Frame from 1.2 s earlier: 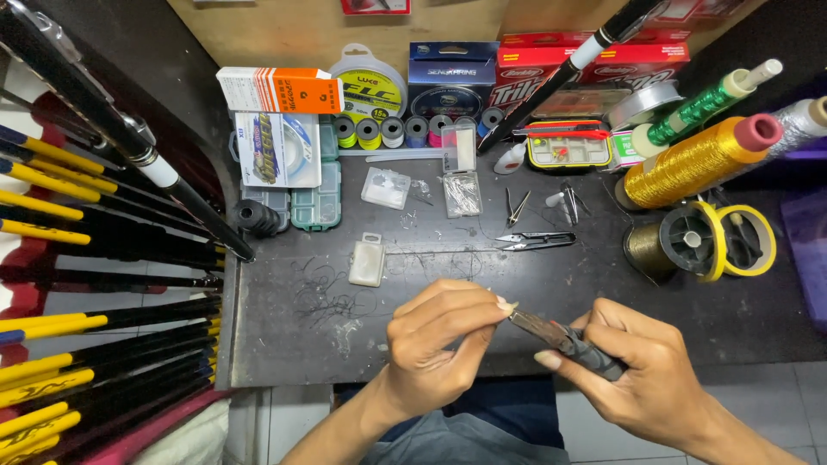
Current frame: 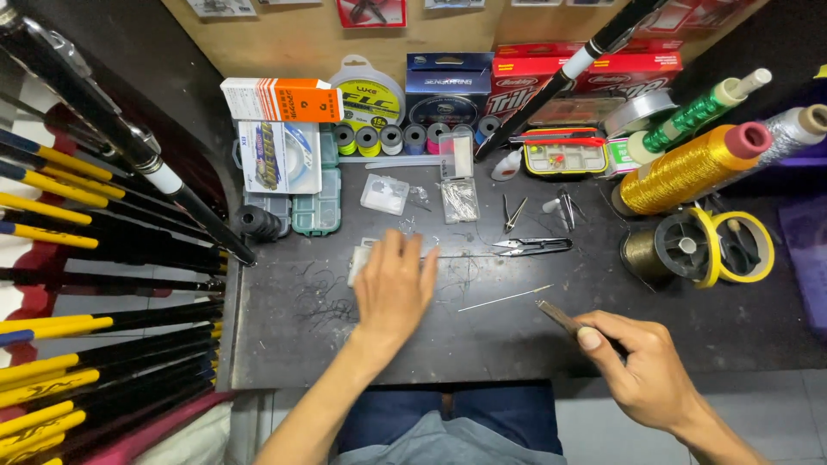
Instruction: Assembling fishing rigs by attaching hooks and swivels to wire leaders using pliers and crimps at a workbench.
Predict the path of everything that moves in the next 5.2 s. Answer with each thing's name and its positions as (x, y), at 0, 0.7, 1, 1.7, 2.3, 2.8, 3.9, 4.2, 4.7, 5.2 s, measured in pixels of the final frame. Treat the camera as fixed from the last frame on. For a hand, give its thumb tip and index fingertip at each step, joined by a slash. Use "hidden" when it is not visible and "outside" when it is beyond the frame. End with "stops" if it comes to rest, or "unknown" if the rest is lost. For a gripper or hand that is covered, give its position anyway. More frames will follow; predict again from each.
rusty pliers with dark handles: (575, 328) (515, 325) (510, 324) (523, 331) (528, 328) (511, 294) (476, 211) (473, 212) (475, 216) (478, 217)
small translucent plastic case: (360, 262) (417, 310) (429, 305) (448, 307) (385, 265) (361, 248) (353, 253) stops
left hand: (436, 250)/(418, 243) (438, 279)/(451, 264) (451, 273)/(470, 280) (473, 280)/(486, 287) (485, 276)/(474, 270) (384, 234)/(348, 214) (447, 184)/(444, 168) (430, 175)/(434, 170) (434, 185)/(433, 183) (434, 181)/(434, 180)
right hand: (585, 332)/(568, 337) (514, 327)/(530, 345) (509, 328)/(518, 338) (524, 334)/(526, 346) (498, 323)/(513, 345) (501, 306)/(556, 316) (460, 225)/(482, 255) (456, 230)/(483, 250) (463, 230)/(497, 250) (477, 220)/(506, 241)

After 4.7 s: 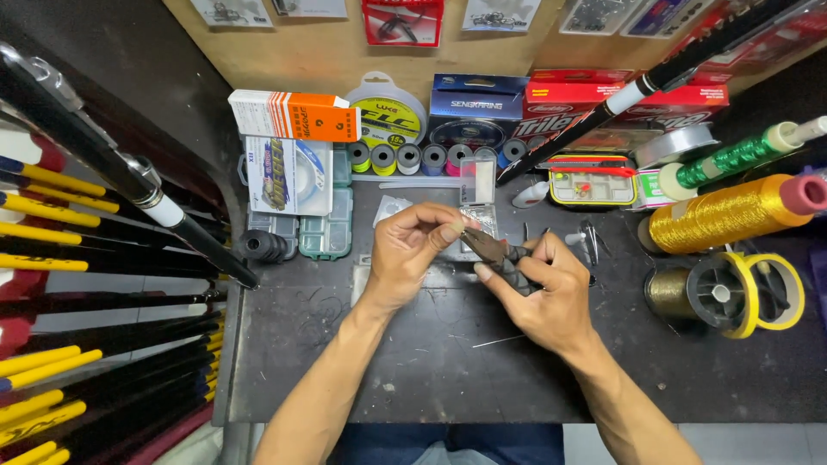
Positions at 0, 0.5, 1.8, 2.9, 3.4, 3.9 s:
rusty pliers with dark handles: (499, 256) (501, 256) (503, 261) (513, 249) (543, 265) (618, 340)
thin silver wire leader: (507, 340) (507, 340) (507, 340) (507, 340) (507, 340) (528, 334)
left hand: (462, 228)/(461, 225) (462, 224)/(461, 221) (461, 233)/(462, 229) (436, 250)/(426, 259) (464, 259)/(458, 251) (533, 345)/(535, 354)
right hand: (486, 270)/(521, 294) (501, 259)/(530, 283) (499, 268)/(527, 288) (503, 261)/(536, 281) (525, 276)/(559, 298) (605, 355)/(634, 337)

